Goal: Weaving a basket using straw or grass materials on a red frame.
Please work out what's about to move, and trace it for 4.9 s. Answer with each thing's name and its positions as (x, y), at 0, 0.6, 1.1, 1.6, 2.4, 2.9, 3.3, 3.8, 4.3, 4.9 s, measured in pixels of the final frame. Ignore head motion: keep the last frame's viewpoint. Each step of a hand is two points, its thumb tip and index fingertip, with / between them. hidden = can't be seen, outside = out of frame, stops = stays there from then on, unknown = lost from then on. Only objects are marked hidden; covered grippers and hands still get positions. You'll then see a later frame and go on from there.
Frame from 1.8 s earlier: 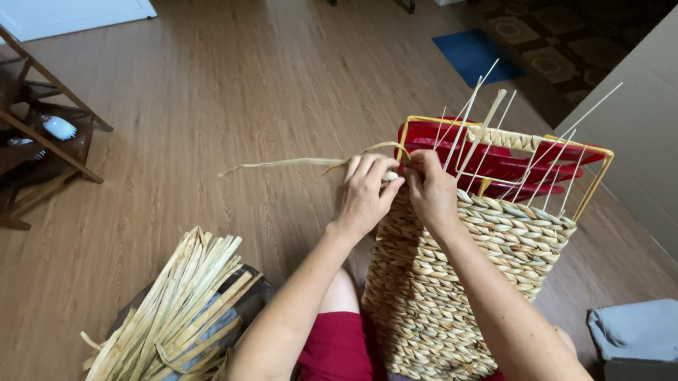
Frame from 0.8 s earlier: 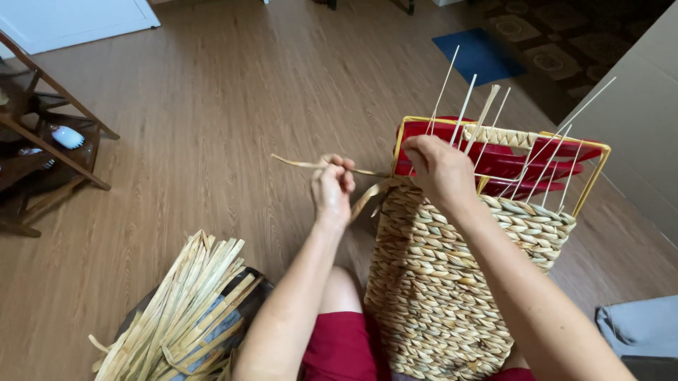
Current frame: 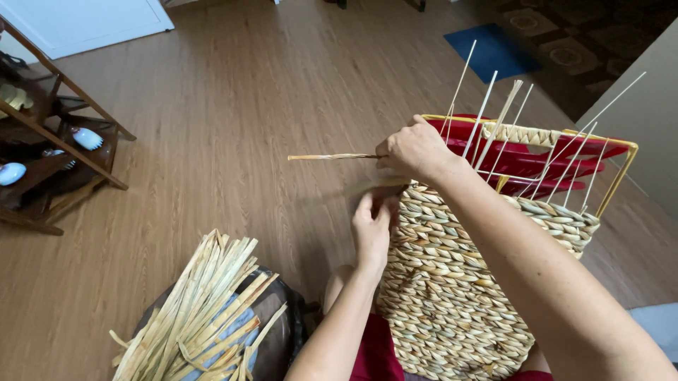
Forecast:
orange-tipped straw strand: (334, 157) (333, 157) (335, 155) (338, 155) (349, 145) (368, 138) (423, 208) (428, 254) (445, 246) (449, 247)
thin pale straw strand: (360, 201) (360, 201) (326, 167) (373, 146) (458, 109) (468, 137) hidden hidden hidden hidden
left hand: (393, 198)/(392, 191) (389, 194)/(394, 204) (391, 176)/(387, 176) (401, 171)/(407, 169) (411, 169)/(414, 156) (409, 169)/(405, 150) (417, 170)/(420, 167) (410, 154)/(414, 155) (422, 161)/(429, 158) (406, 163)/(418, 159)
right hand: (379, 168)/(389, 161) (377, 166)/(388, 161) (381, 166)/(391, 162) (381, 166)/(386, 163) (443, 163)/(451, 137) (450, 181)/(443, 174) (436, 251)/(423, 242) (430, 168)/(433, 149) (448, 175)/(451, 158) (450, 180)/(459, 179)

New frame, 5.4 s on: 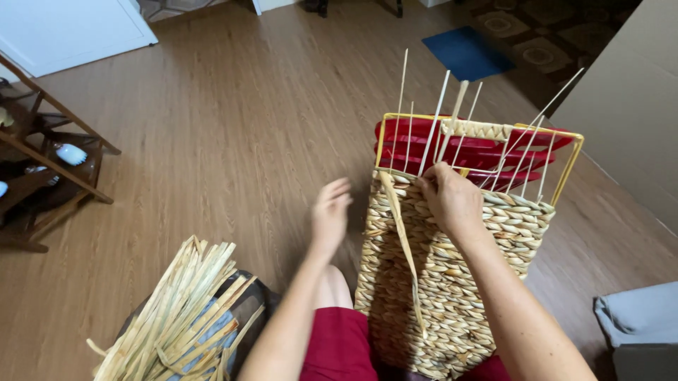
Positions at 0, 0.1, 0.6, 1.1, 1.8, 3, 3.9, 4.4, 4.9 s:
orange-tipped straw strand: (406, 249) (406, 249) (406, 249) (406, 249) (406, 249) (441, 233) (413, 248) (410, 244) (465, 121)
wide pale straw strand: hidden hidden (224, 302) (227, 298) (288, 266) (450, 199) (526, 238) (502, 247) (483, 245)
left hand: (341, 196)/(341, 183) (293, 226)/(291, 214) (238, 319)/(228, 308) (221, 307)/(214, 304) (383, 194)/(382, 184) (391, 171)/(388, 165) (388, 181)/(392, 172) (398, 162)/(394, 158) (403, 162)/(404, 161)

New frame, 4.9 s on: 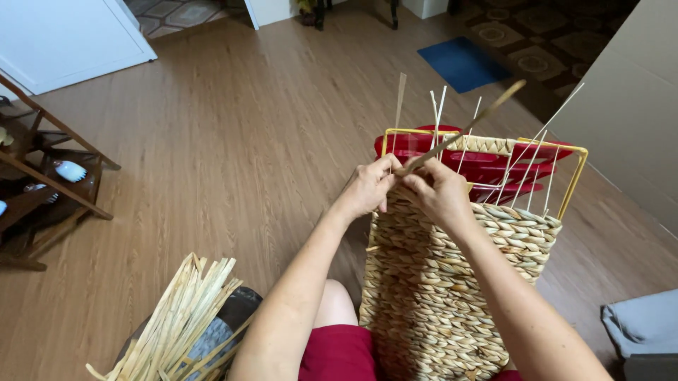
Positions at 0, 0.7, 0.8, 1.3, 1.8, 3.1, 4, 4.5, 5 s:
orange-tipped straw strand: (461, 132) hidden hidden hidden hidden (466, 243) hidden hidden hidden
wide pale straw strand: (483, 259) (458, 257) (461, 261) (430, 225) (522, 126) (488, 216) (485, 204) (485, 236) (484, 266)
left hand: (399, 175)/(400, 174) (411, 180)/(419, 179) (408, 175)/(415, 177) (409, 171)/(403, 160) (416, 178)/(410, 175) (424, 174)/(429, 178) (440, 201)/(443, 195) (424, 189)/(427, 187) (441, 194)/(444, 190)
right hand: (410, 180)/(408, 163) (447, 203)/(462, 164) (456, 204)/(471, 164) (435, 229)/(449, 224) (438, 192)/(433, 184) (538, 245)/(555, 246) (470, 206)/(458, 194) (436, 204)/(442, 194) (455, 208)/(469, 193)

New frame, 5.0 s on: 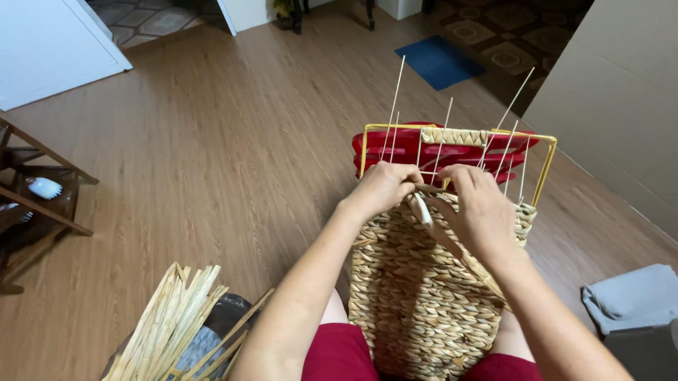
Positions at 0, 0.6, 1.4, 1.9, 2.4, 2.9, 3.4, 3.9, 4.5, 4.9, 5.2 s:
orange-tipped straw strand: hidden hidden hidden hidden (452, 231) (459, 228) (463, 194) (467, 162) hidden hidden hidden
wide pale straw strand: (461, 252) (457, 241) (515, 137) (516, 148) (476, 211) (496, 204) (536, 230) (466, 244) stops
left hand: (415, 185)/(418, 182) (407, 175)/(411, 170) (429, 177)/(420, 172) (422, 175)/(424, 173) (437, 180)/(440, 180) (419, 178)/(413, 170) (433, 181)/(428, 174) (435, 193)/(429, 188) (439, 182)/(435, 187) (435, 186)/(435, 186) (436, 186)/(439, 183)
right hand: (427, 197)/(438, 181) (446, 198)/(452, 196) (448, 191)/(446, 183) (472, 186)/(462, 182) (474, 220)/(482, 209) (471, 208)/(499, 193) (450, 201)/(458, 188) (445, 188)/(458, 184) (453, 186)/(453, 178) (447, 188)/(446, 176) (447, 185)/(443, 180)

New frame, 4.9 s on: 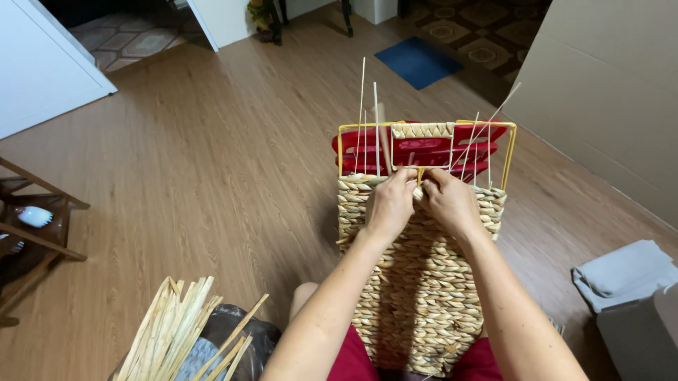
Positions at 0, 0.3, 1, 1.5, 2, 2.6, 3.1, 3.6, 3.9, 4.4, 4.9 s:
orange-tipped straw strand: hidden hidden (424, 167) (432, 171) (433, 181) (434, 181) (434, 180) (439, 179) (444, 175) hidden hidden
long bent straw strand: hidden hidden hidden hidden hidden (201, 377) outside (212, 350) (262, 326) (396, 253) (478, 176)
left hand: (415, 183)/(415, 183) (416, 183)/(419, 180) (412, 180)/(415, 177) (416, 217)/(413, 183) (288, 262)/(280, 245) (253, 335)/(236, 323) (239, 329)/(234, 317) (290, 258)/(296, 251) (403, 203)/(404, 196) (415, 188)/(411, 190) (412, 186)/(412, 181)
right hand: (426, 184)/(424, 173) (426, 181)/(423, 177) (432, 181)/(434, 180) (441, 183)/(448, 181) (438, 195)/(445, 193) (433, 200)/(442, 197) (434, 199)/(443, 197) (439, 197)/(447, 195) (448, 191)/(450, 190) (507, 193)/(525, 187) (491, 180)/(492, 176)

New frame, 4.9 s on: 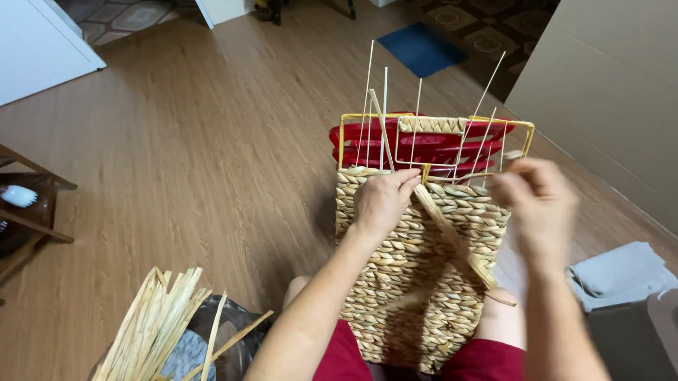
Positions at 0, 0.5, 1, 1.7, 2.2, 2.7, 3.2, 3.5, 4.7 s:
wide pale straw strand: (456, 239) (456, 239) (451, 230) (446, 218) (502, 199) (488, 214) (504, 224) (479, 270) hidden
long bent straw strand: (493, 173) (580, 257) (508, 238) (508, 247) (568, 247) (532, 169) (529, 168) (554, 198) (584, 255)
left hand: (419, 180)/(419, 174) (419, 168)/(414, 182) (419, 169)/(424, 171) (417, 174)/(421, 177) (430, 188)/(442, 174) (426, 174)/(435, 166) (426, 174)/(434, 169) (446, 171)/(447, 170) (459, 191)/(460, 185)
right hand: (504, 178)/(506, 174) (459, 202)/(462, 194) (435, 169)/(444, 170) (446, 182)/(451, 178) (478, 203)/(481, 191) (460, 184)/(459, 177) (486, 163)/(479, 165) (473, 178)/(466, 172) (488, 197)/(487, 185)

